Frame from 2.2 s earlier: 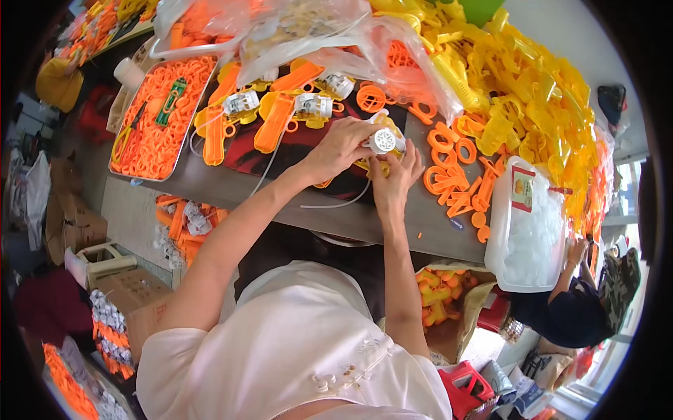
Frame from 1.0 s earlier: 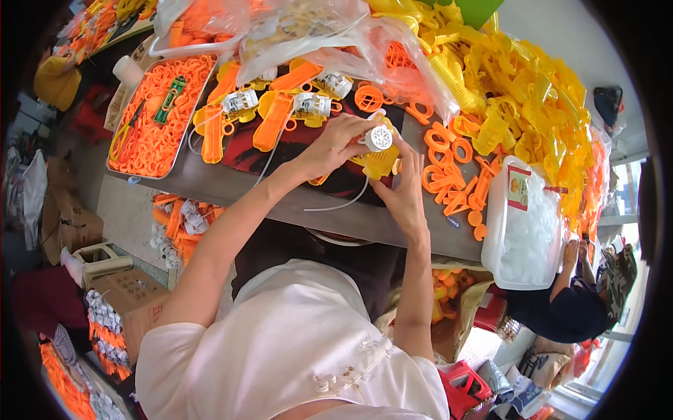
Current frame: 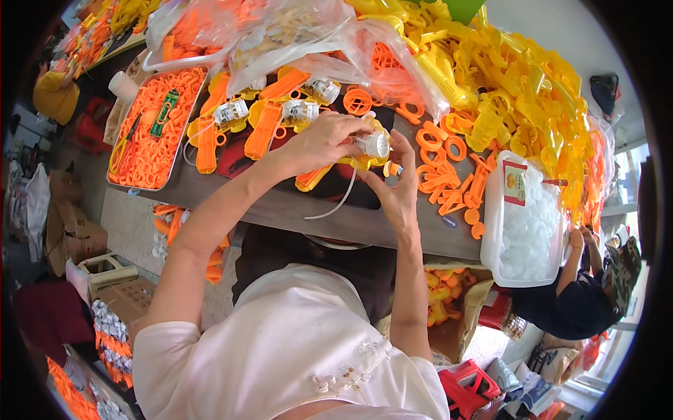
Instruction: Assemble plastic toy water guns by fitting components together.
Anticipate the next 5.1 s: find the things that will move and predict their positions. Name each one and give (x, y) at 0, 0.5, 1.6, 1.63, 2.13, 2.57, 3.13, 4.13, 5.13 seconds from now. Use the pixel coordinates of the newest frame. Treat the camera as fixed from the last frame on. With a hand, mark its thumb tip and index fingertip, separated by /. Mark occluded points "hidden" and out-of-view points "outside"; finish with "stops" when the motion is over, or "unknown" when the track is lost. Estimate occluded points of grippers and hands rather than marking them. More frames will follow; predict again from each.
yellow toy gun shell with orange grip: (345, 157) (336, 170) (338, 159) (338, 158) (339, 158) (341, 159) (334, 159) (336, 150) (339, 158)
white pump mechanism with tube: (373, 145) (360, 163) (354, 159) (354, 160) (363, 164) (365, 163) stops
small orange ring trigger: hidden hidden hidden hidden hidden hidden (435, 181) (369, 199) (341, 178)
round orange grille piece: (428, 177) (428, 177) (428, 177) (428, 177) (428, 178) (419, 206) stops
left hand: (359, 153)/(372, 132) (353, 164)/(358, 149) (342, 171)/(352, 157) (342, 171)/(351, 157) (344, 170)/(352, 157) (343, 168)/(351, 156) (329, 164)/(336, 151) (340, 168)/(335, 162) (341, 160)/(333, 152)
right hand: (360, 172)/(392, 132) (360, 193)/(374, 152) (354, 176)/(361, 156) (360, 175)/(366, 157) (441, 174)/(445, 168) (438, 158)/(443, 158) (416, 169)/(422, 166) (369, 211)/(373, 205) (344, 190)/(343, 175)

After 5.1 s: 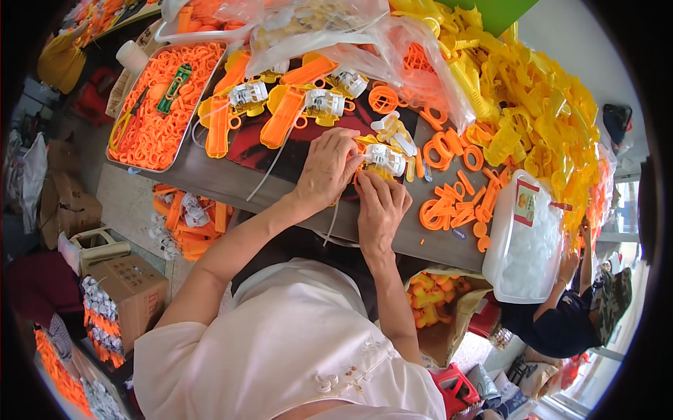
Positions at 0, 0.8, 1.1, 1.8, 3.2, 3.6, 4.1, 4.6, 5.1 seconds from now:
yellow toy gun shell with orange grip: (357, 155) (352, 157) (358, 156) (395, 101) (389, 109) stops
white pump mechanism with tube: (385, 160) (380, 154) (380, 157) (418, 109) stops
left hand: (362, 159)/(354, 150) (362, 160)/(354, 143) (361, 191)/(372, 135) (394, 127)/(411, 89) (378, 187)/(384, 176) (376, 186)/(383, 175) (372, 186)/(381, 175) (373, 181)/(380, 172) (367, 189)/(377, 177)
right hand: (360, 190)/(362, 174) (378, 161)/(395, 141) (375, 163)/(385, 144) (418, 168)/(424, 160) (474, 59)/(486, 56) (498, 63)/(504, 66) (511, 110)/(529, 100) (466, 62)/(489, 53) (543, 82)/(560, 86)

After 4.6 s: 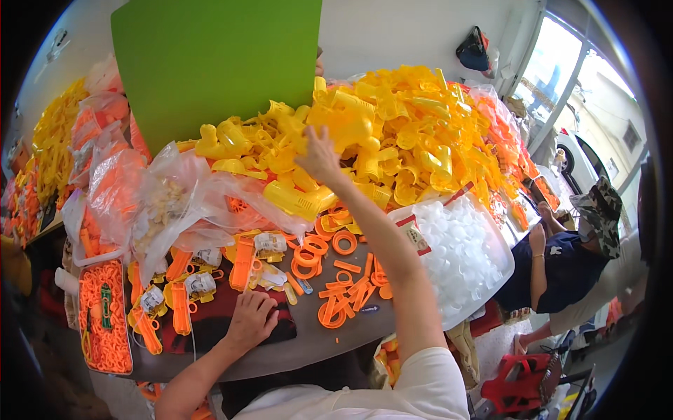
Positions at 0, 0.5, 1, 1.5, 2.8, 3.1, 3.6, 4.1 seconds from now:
yellow toy gun shell half: hidden hidden hidden (314, 80) (228, 315) stops
white pump mechanism with tube: hidden hidden hidden hidden (167, 398) (159, 408) (222, 406) (183, 293)
orange plastic grip insert: hidden hidden hidden hidden hidden (197, 403) (219, 392) hidden
left hand: (276, 315)/(274, 306) (276, 323)/(274, 311) (276, 324)/(273, 311) (287, 313)/(282, 301) (179, 396)/(169, 387) (182, 406)/(175, 401) (232, 409)/(237, 411) (234, 296)/(228, 276)
right hand: (290, 161)/(305, 134) (371, 107)/(388, 93) (360, 132)/(377, 117) (324, 103)/(333, 79) (250, 349)/(234, 346) (191, 390)/(186, 383) (252, 374)/(249, 374) (303, 297)/(295, 289)

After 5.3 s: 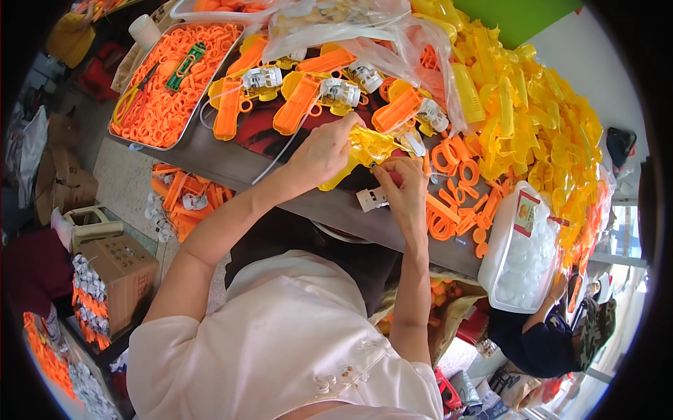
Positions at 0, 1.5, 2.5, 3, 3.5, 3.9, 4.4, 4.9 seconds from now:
white pump mechanism with tube: (373, 198) (373, 198) (392, 188) (381, 188) (375, 184) (379, 194) stops
orange plastic grip insert: hidden (416, 207) (423, 167) (346, 167) (344, 162) (337, 165) (348, 163) (348, 163)
left hand: (347, 141)/(355, 128) (363, 157)/(356, 154) (383, 227)/(393, 225) (351, 182)/(355, 143) (350, 183)/(348, 138) (335, 180)/(344, 145) (344, 177)/(349, 160) (345, 176)/(348, 159)
right hand: (377, 171)/(383, 171) (417, 225)/(433, 206) (442, 188)/(432, 169) (388, 195)/(414, 186) (370, 180)/(394, 171) (386, 167)/(391, 161) (372, 165)/(373, 154) (372, 175)/(380, 153)

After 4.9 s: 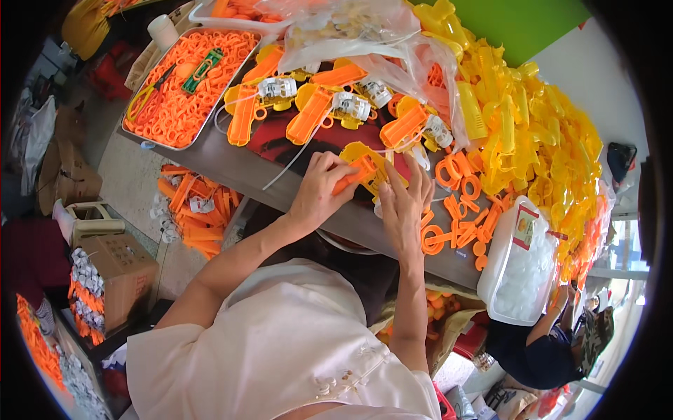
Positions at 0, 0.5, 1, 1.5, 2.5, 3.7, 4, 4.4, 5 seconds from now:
yellow toy gun shell half: (365, 165) (368, 163) (367, 162) (378, 167) (377, 175) (374, 172) (373, 174) (374, 174) (381, 177)
white pump mechanism with tube: (380, 207) (380, 207) (380, 207) (385, 195) (404, 184) (390, 158) (392, 157) (395, 162) (389, 162)
orange plastic grip insert: (354, 173) (358, 168) (356, 167) (360, 171) hidden (334, 187) (333, 189) (335, 190) (334, 181)
left hand: (351, 185)/(355, 170) (357, 179)/(359, 164) (349, 179)/(355, 166) (368, 180)/(374, 170) (381, 182)/(396, 160) (380, 171)/(390, 146) (382, 173)/(392, 145) (383, 173)/(394, 147) (373, 169)/(395, 145)
right hand: (377, 186)/(385, 164) (381, 179)/(376, 170) (377, 179)/(375, 174) (378, 214)/(384, 185) (411, 168)/(400, 191) (371, 189)/(373, 182) (374, 186)/(378, 179) (368, 187)/(372, 180) (376, 192)/(416, 152)

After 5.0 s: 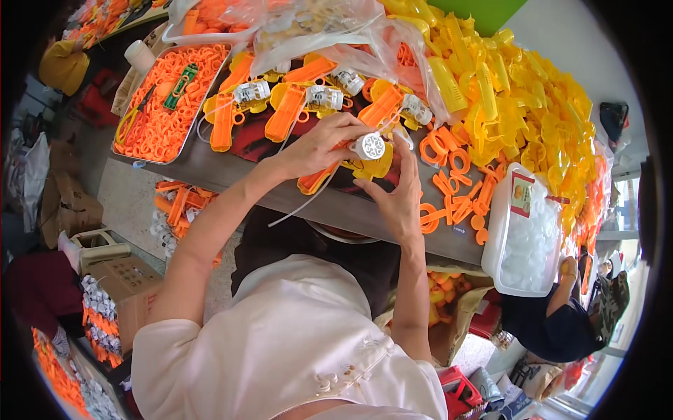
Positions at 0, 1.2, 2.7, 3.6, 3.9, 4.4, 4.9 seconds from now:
yellow toy gun shell half: (361, 163) (353, 158) (345, 151) (352, 155) (352, 154) (338, 150) (346, 147)
white pump mechanism with tube: (368, 147) (378, 150) (358, 161) (370, 164) (368, 162) (361, 160) (367, 159)
orange plastic grip insert: (319, 174) (314, 172) hidden hidden hidden (337, 147) hidden
left hand: (357, 157)/(375, 130) (360, 157)/(380, 137) (346, 173)/(358, 160) (357, 156)/(361, 149) (361, 155)/(359, 153) (356, 172)/(360, 159) (349, 170)/(363, 159)
right hand: (362, 180)/(396, 135) (360, 170)/(398, 130) (362, 175)/(369, 157) (360, 173)/(380, 154) (361, 175)/(374, 156) stops

